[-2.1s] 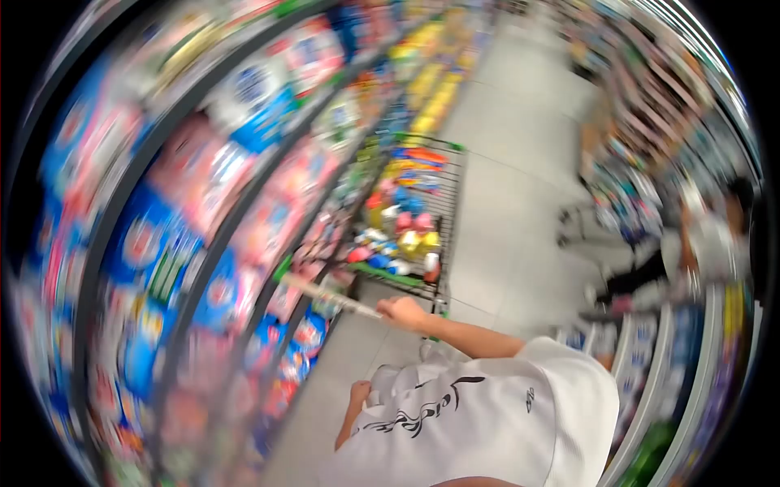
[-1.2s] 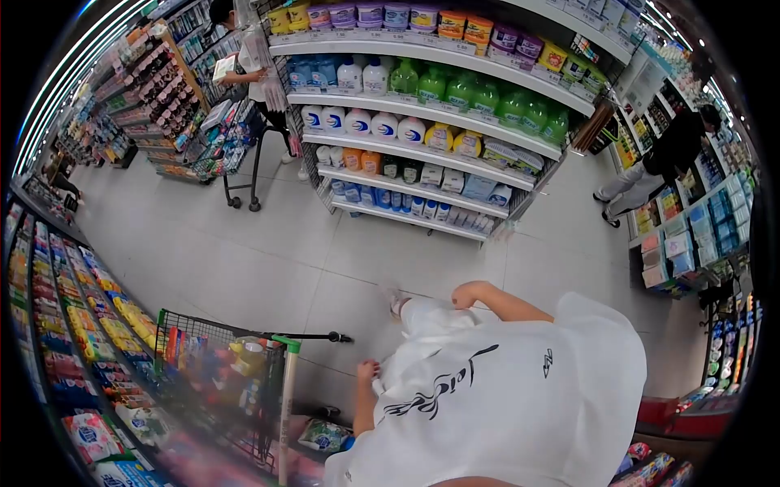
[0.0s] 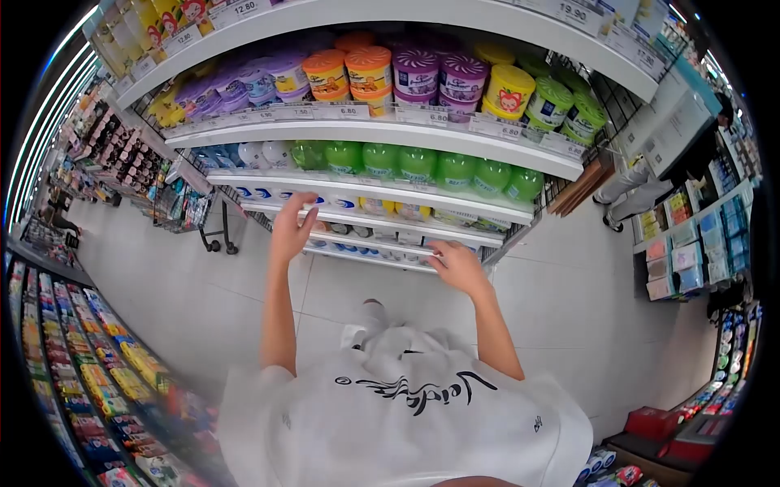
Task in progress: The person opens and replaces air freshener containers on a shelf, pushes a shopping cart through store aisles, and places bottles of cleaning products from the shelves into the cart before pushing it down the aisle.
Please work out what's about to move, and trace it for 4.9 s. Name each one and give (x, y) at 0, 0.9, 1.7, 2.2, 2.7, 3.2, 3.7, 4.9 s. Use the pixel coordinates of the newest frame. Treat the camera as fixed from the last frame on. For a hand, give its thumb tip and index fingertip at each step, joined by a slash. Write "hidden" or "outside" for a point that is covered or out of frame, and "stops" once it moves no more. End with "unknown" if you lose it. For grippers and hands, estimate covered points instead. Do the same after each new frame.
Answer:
left hand: (317, 211)/(315, 198) (323, 97)/(310, 70) (347, 88)/(349, 67) stops
right hand: (432, 259)/(432, 246) (374, 79)/(375, 54) (373, 85)/(372, 65) (373, 84)/(376, 65) (372, 84)/(374, 65) (372, 82)/(374, 65) (380, 74)/(375, 62) (379, 65)/(380, 56)

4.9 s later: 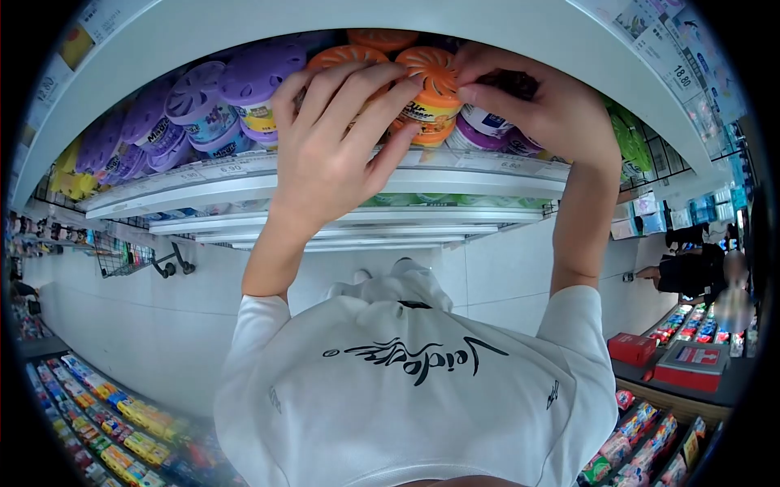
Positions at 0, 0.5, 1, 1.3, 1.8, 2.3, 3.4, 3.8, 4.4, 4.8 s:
orange air freshener tub: (429, 88) (430, 86) (429, 83) (432, 84) (435, 82) (434, 84) (439, 92) (451, 81) (442, 88) (450, 92)
left hand: (403, 122)/(410, 89) (427, 119)/(420, 88) (428, 119)/(420, 89) (428, 121)/(419, 86) (429, 122)/(418, 86) (425, 121)/(418, 87) (430, 137)/(412, 65) (443, 137)/(419, 63) (440, 147)/(422, 79) (439, 142)/(435, 86)
right hand: (469, 99)/(469, 81) (461, 96)/(459, 79) (457, 98)/(453, 80) (468, 118)/(456, 92) (455, 118)/(456, 98) (462, 115)/(459, 83) (452, 148)/(467, 56) (452, 134)/(468, 52) (473, 147)/(471, 50) (478, 145)/(456, 60)

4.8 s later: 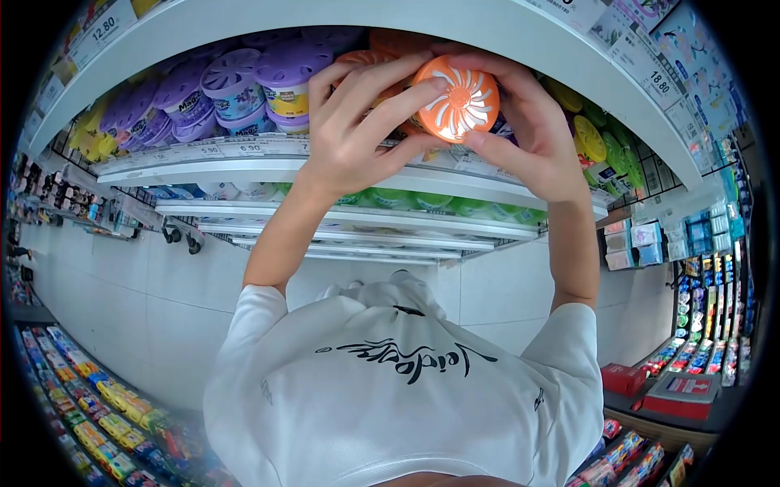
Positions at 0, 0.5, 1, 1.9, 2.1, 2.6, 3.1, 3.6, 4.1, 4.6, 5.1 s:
orange air freshener tub: (455, 100) (455, 101) (455, 104) (457, 105) (452, 103) (450, 103) (418, 107) stops
left hand: (440, 137)/(440, 85) (434, 131)/(441, 85) (432, 130)/(441, 90) (451, 139)/(448, 78) (455, 145)/(437, 72) (448, 128)/(442, 78) (413, 241)/(411, 222) (394, 452)/(392, 452) (386, 434)/(378, 427) (426, 478)/(425, 477) outside
right hand: (472, 136)/(457, 64) (470, 136)/(457, 65) (467, 138)/(452, 71) (468, 144)/(473, 73) (464, 165)/(488, 74) (526, 178)/(541, 130) (440, 286)/(426, 282) (468, 309)/(471, 312) (361, 365)/(362, 367) (378, 452)/(381, 453) outside

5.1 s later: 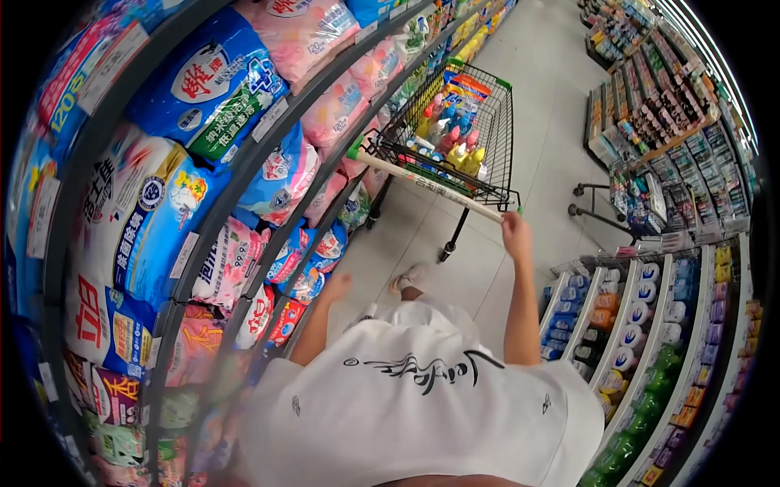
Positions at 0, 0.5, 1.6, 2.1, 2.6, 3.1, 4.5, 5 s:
left hand: (350, 282)/(348, 280) (374, 135)/(371, 131) (370, 136)/(371, 131) (371, 140)/(371, 133) (371, 141)/(372, 134) (373, 139)/(373, 132) stops
right hand: (503, 221)/(503, 218) (481, 195)/(488, 187) stops

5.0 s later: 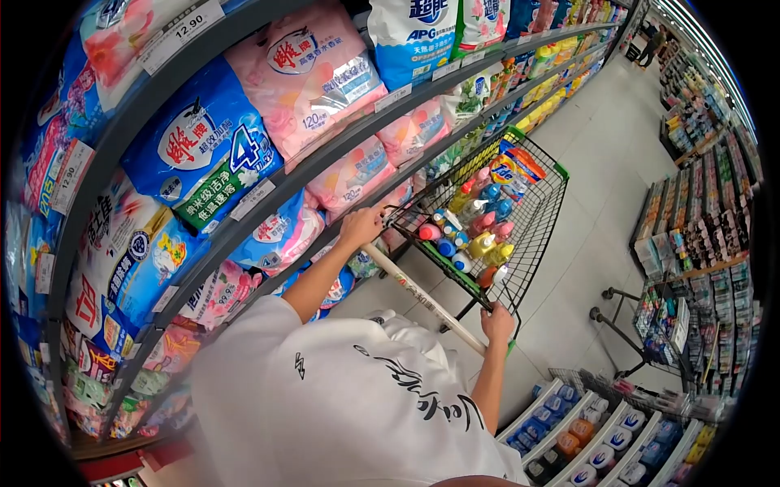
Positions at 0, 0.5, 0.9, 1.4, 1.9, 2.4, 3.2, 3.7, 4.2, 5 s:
shopping cart with green trim: (481, 219) (483, 217) (478, 215) (502, 201) (532, 182) (558, 158) (592, 132) (602, 126) (612, 116) (621, 96)
left hand: (378, 219)/(383, 212) (381, 215)/(385, 210) (386, 212)/(389, 205) (405, 198)/(408, 192) (438, 174)/(439, 170) (479, 151)/(479, 147) (540, 128)/(536, 121) (572, 137)/(570, 133) (584, 118)/(583, 115) (596, 95)/(596, 92)
right hand: (483, 310)/(491, 307) (485, 307)/(492, 301) (488, 299)/(495, 296) (503, 287)/(508, 285) (528, 264)/(533, 264) (561, 230)/(564, 231) (601, 196)/(603, 197) (616, 181)/(617, 183) (625, 163)/(625, 165) (630, 133)/(631, 136)

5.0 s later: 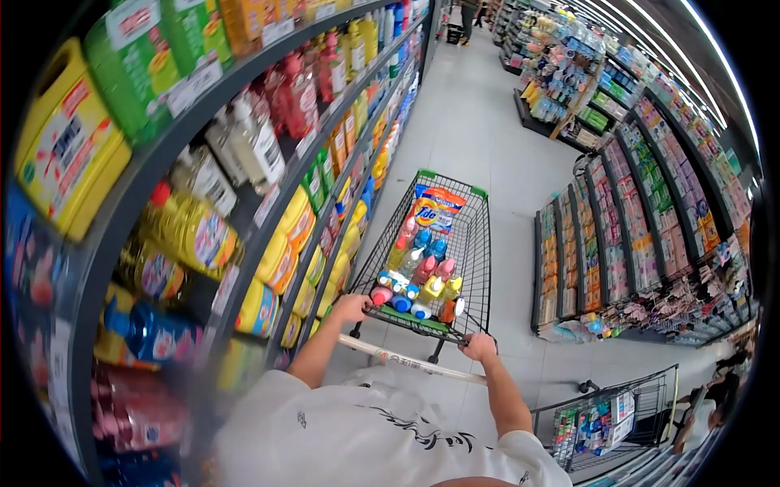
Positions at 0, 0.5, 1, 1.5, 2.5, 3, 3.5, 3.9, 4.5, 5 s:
shopping cart with green trim: (429, 262) (433, 218) (441, 177) (438, 141) (447, 102) (458, 90) (469, 81) stops
left hand: (369, 321)/(370, 306) (376, 271)/(377, 258) (398, 225)/(398, 215) (402, 180)/(402, 173) (425, 124)/(424, 125) (453, 111)/(450, 112) (484, 100)/(481, 98) (461, 89)/(460, 87) (433, 87)/(426, 89) (446, 90)/(443, 94)
right hand: (460, 348)/(465, 343) (463, 302)/(467, 299) (479, 234)/(480, 231) (473, 187)/(473, 186) (478, 130)/(481, 125) (462, 115)/(465, 123) (492, 104)/(490, 110) (514, 97)/(513, 102) (515, 91)/(516, 95) (505, 85)/(513, 89)

